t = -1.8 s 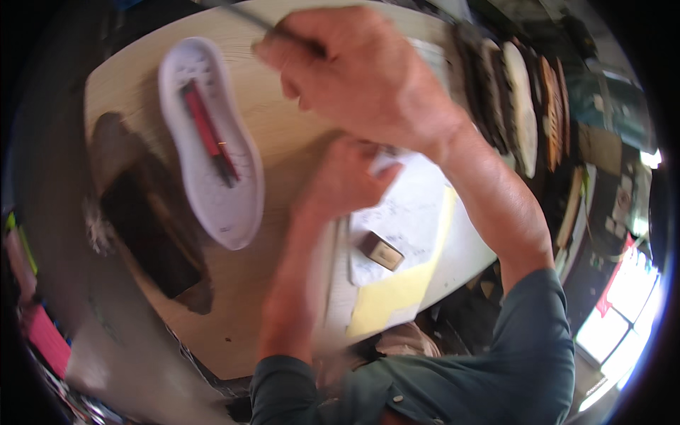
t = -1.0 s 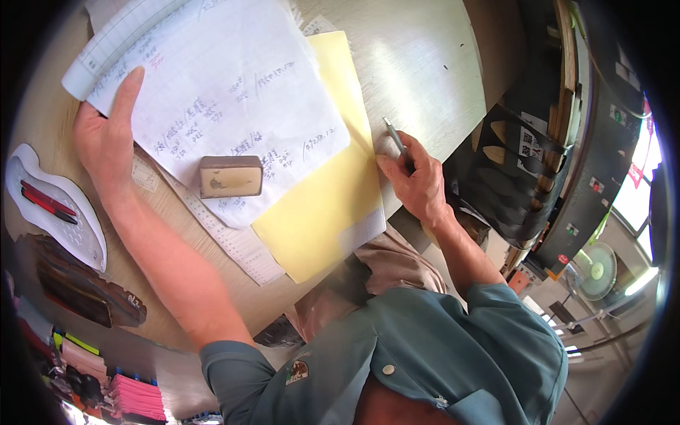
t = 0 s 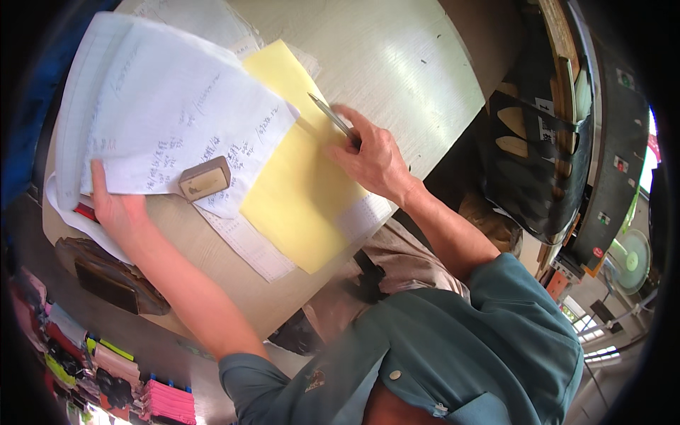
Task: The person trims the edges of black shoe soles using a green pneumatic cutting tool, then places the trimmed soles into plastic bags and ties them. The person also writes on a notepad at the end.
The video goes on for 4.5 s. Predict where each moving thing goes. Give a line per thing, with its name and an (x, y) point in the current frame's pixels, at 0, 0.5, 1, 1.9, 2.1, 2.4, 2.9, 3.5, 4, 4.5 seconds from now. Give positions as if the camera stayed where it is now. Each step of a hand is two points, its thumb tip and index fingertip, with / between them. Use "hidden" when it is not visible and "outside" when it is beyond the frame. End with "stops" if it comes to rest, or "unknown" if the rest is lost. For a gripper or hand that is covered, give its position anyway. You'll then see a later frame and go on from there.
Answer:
grey ballpoint pen with blue cap: (337, 120) (385, 85) (551, 73) (379, 38) (358, 44) (340, 52) (413, 70) (425, 162) (364, 193) (390, 180)
white notepad with handwriting: (170, 115) (159, 130) (158, 120) (168, 119) stops
small brown rectangular block: (205, 178) (201, 180) (200, 170) stops
yellow backing sheet with white labels: (297, 170) (319, 132) (371, 35) (285, 110) (290, 118) (285, 123) (290, 119) (290, 126) (299, 145) (287, 138)
left hand: (97, 157)/(97, 142) (92, 178)/(84, 160) (109, 141)/(105, 132) (256, 180)/(255, 160) (275, 179)/(271, 171) (284, 189)/(261, 170) (325, 182)/(326, 162) (329, 204)/(328, 173) (347, 228)/(338, 228) (336, 232)/(314, 196)
right hand: (328, 150)/(336, 113) (375, 103)/(382, 102) (501, 79)/(494, 77) (357, 52)/(357, 61) (344, 58)/(353, 63) (334, 67)/(346, 59) (397, 57)/(371, 75) (424, 143)/(395, 158) (370, 191)/(364, 186) (363, 184)/(371, 169)

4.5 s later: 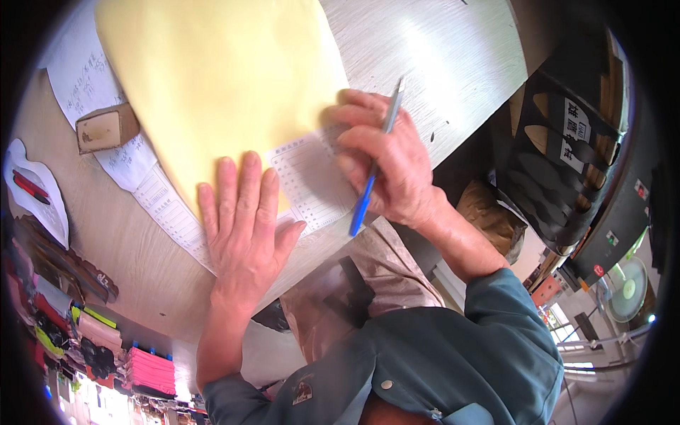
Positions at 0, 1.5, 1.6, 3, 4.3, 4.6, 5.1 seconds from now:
grey ballpoint pen with blue cap: (378, 155) (324, 235) (327, 235) (330, 227) (334, 225) stops
yellow backing sheet with white labels: (225, 85) (228, 131) stops
left hand: (298, 220)/(268, 168) (261, 215)/(257, 189) (261, 216)/(257, 190) stops
right hand: (337, 157)/(349, 135) (292, 233)/(298, 215) (291, 232)/(298, 216) (290, 209)/(301, 207) (294, 201)/(305, 203) (290, 204)/(301, 203) (298, 206)/(309, 207)

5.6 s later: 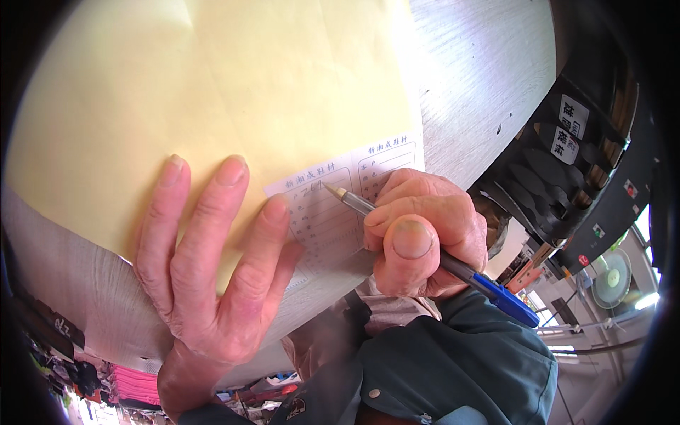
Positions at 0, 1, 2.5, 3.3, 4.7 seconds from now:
grey ballpoint pen with blue cap: (430, 255) (421, 277) (409, 274) (412, 275) (429, 263)
right hand: (357, 223)/(370, 217) (361, 264)/(367, 240) (338, 242)/(358, 238) (340, 241)/(360, 238) (356, 238)/(373, 234)

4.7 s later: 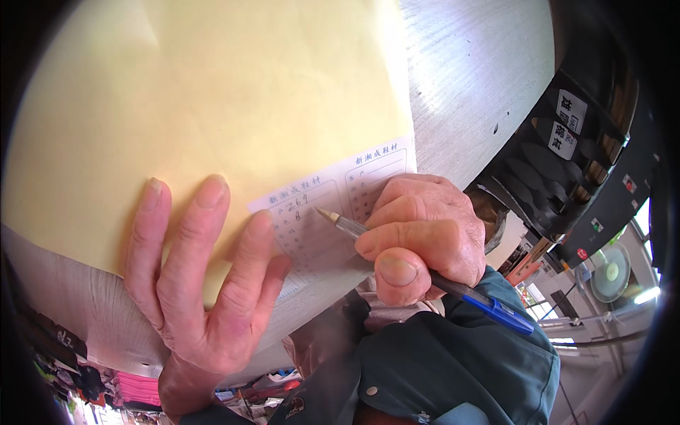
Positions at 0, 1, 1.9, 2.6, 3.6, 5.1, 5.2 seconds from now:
grey ballpoint pen with blue cap: (425, 272) (427, 274) (428, 268) (429, 269) (429, 271) (413, 293) (412, 295)
right hand: (351, 248)/(368, 243) (353, 245)/(373, 239) (356, 242)/(373, 235) (354, 240)/(373, 235) (370, 251)/(381, 239) (340, 273)/(355, 263) (338, 274)/(356, 263)

